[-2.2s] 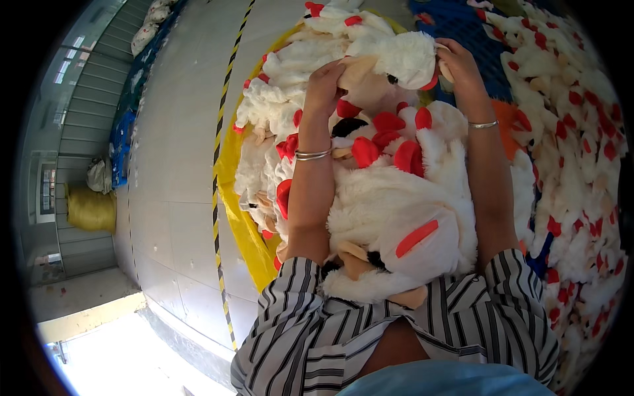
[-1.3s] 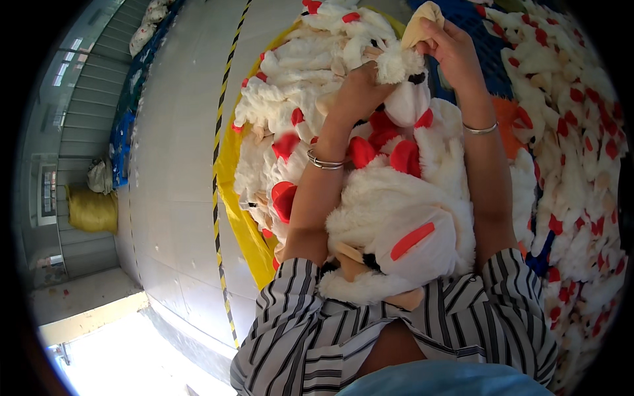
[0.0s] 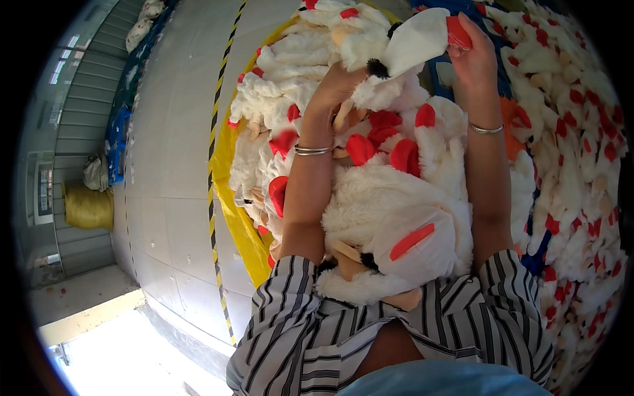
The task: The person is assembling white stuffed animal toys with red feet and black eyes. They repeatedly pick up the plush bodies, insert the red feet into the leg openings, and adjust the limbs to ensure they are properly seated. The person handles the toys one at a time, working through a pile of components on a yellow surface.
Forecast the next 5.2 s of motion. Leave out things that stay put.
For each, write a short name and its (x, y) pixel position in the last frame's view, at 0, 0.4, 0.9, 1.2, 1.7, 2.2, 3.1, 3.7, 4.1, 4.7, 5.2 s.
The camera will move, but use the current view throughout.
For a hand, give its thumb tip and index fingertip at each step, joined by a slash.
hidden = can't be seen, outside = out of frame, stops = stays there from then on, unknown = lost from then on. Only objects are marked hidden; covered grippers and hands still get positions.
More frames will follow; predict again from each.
white plush lamb skin with red feet: (398, 71) (368, 61) (413, 62) (408, 69) (395, 89) (409, 88) (389, 89) (393, 93) (392, 91) (391, 87) (375, 94)
left hand: (374, 67)/(375, 58) (326, 19)/(337, 11) (380, 91)/(376, 72) (385, 68)/(376, 38) (388, 68)/(383, 57) (399, 85)/(401, 70) (373, 55)/(379, 54) (386, 63)/(384, 61) (377, 53)/(378, 52) (363, 54)/(367, 49) (343, 38)/(351, 28)
right hand: (467, 22)/(460, 23) (390, 62)/(390, 49) (452, 39)/(438, 29) (421, 56)/(415, 44) (410, 49)/(405, 42) (415, 32)/(426, 39) (380, 62)/(388, 52) (392, 52)/(394, 38) (393, 51)/(386, 54) (417, 52)/(417, 43) (382, 65)/(377, 48)

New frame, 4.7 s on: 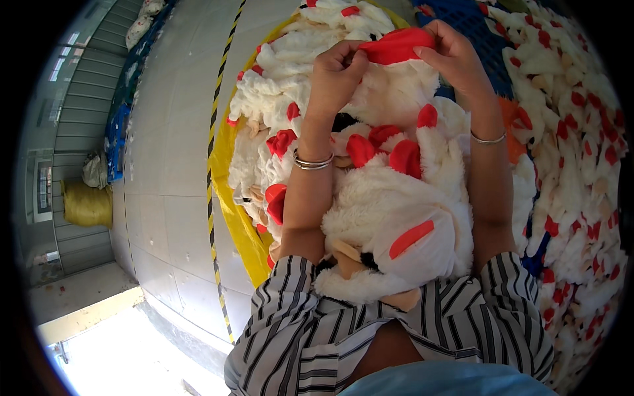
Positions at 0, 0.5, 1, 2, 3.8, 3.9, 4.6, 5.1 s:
white plush lamb skin with red feet: (391, 87) (376, 95) (375, 89) (376, 91) hidden hidden hidden hidden
white plush lamb skin with red feet: (406, 218) (406, 218) (406, 218) (406, 218) (406, 218) (406, 218) (427, 211) (441, 36)
left hand: (363, 53)/(368, 48) (343, 38)/(352, 27) (353, 43)/(348, 44) (365, 54)/(371, 49) (315, 37)/(329, 41) (333, 41)/(344, 44) (368, 49)/(378, 56) (347, 27)/(375, 25)
right hand: (418, 52)/(418, 43) (382, 65)/(378, 48) (393, 51)/(392, 46) (391, 55)/(387, 47) (568, 51)/(550, 29) (556, 87)/(514, 56) (463, 196)/(445, 158) outside

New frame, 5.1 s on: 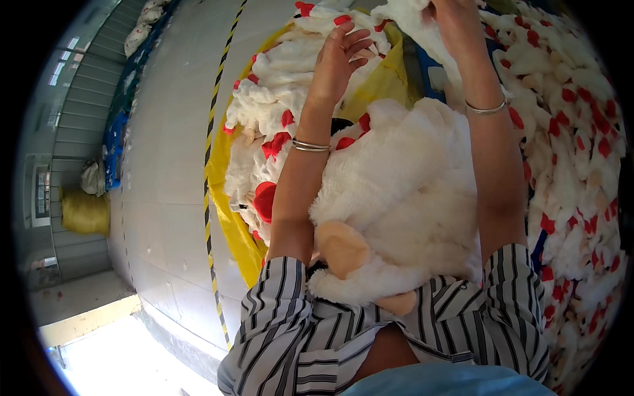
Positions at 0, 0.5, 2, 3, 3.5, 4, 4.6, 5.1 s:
white plush lamb skin with red feet: (428, 35) (365, 80) (373, 85) (365, 88) (380, 86) (351, 87) (354, 74) (391, 64)
left hand: (340, 30)/(367, 28) (315, 46)/(342, 44) (270, 56)/(273, 60) (337, 49)/(343, 59) (370, 70)/(371, 74) (329, 48)/(344, 45) (312, 46)/(330, 43) (369, 80)/(368, 80)
right hand: outside (364, 70)/(361, 57) (478, 26)/(469, 22) (363, 63)/(363, 55) (405, 41)/(410, 43) (345, 78)/(364, 83) (389, 60)/(387, 78) (463, 25)/(441, 24)

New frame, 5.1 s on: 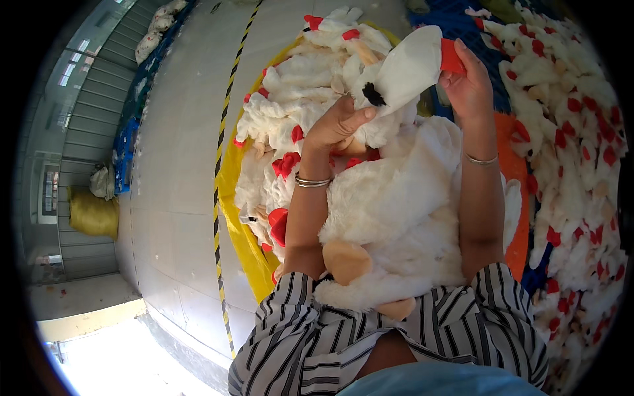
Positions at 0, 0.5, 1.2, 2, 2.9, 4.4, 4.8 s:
white plush lamb skin with red feet: (394, 87) (390, 78) (398, 100) (411, 83) (362, 110) hidden hidden
white plush lamb skin with red feet: (386, 193) (386, 193) (386, 193) (386, 193) (386, 193) (399, 124) (371, 126)
left hand: (374, 102)/(373, 101) (364, 79)/(362, 71) (390, 106)/(388, 96) (308, 81)/(310, 76) (300, 69)/(304, 45) (372, 107)/(375, 103) (354, 86)/(363, 79)
right hand: (462, 45)/(441, 46) (422, 64)/(413, 65) (414, 71)/(412, 63) (516, 75)/(506, 74) (372, 138)/(379, 132) (458, 65)/(458, 59) (392, 124)/(381, 80)

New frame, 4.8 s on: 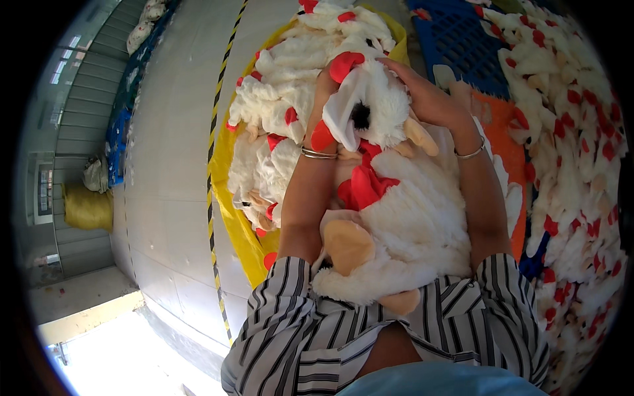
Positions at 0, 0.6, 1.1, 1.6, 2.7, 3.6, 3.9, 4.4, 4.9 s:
white plush lamb skin with red feet: (371, 104) (393, 91) (362, 65) (406, 56) (374, 80) (378, 52) (386, 61) (397, 76) (391, 89)
left hand: (353, 63)/(362, 56) (389, 72)/(383, 54) (328, 45)/(332, 35) (252, 21)/(280, 6) (362, 52)/(357, 56) (355, 20)/(364, 25) (347, 27)/(359, 30) (371, 62)/(354, 45) (383, 69)/(377, 64)
right hand: (392, 103)/(382, 57) (390, 37)/(383, 37) (402, 81)/(398, 54) outside (403, 50)/(407, 29) (430, 41)/(412, 30) (430, 43)/(417, 41) (417, 68)/(408, 65) (406, 57)/(405, 52)

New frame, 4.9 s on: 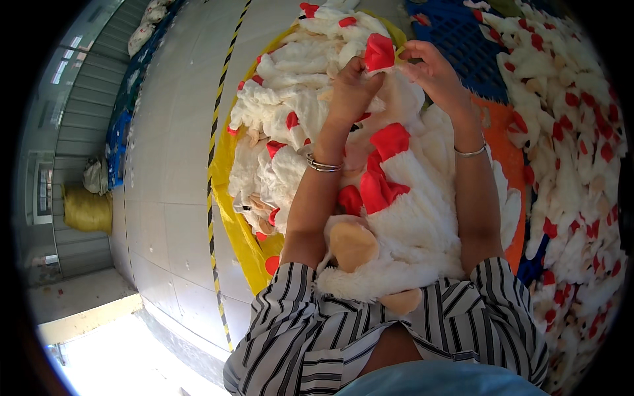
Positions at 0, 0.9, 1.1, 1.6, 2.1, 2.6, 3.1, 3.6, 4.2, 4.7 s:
white plush lamb skin with red feet: (391, 94) (398, 96) (390, 91) (396, 105) (390, 99) (391, 105) (393, 103) (404, 98) (395, 73) (387, 81)
left hand: (383, 75)/(378, 69) (374, 71)/(373, 66) (363, 67)/(361, 60) (379, 82)/(386, 73) (368, 72)/(372, 65) (384, 76)/(386, 74) (380, 73)/(381, 72) (386, 75)/(389, 72) (329, 41)/(331, 25) (336, 35)/(339, 27)
right hand: (406, 62)/(404, 58) (421, 58)/(418, 50) (422, 58)/(417, 52) (394, 76)/(391, 67) (397, 75)/(399, 69) (382, 74)/(385, 77) (393, 74)/(391, 76) (420, 53)/(408, 38) (489, 32)/(482, 24) (434, 25)/(431, 27)

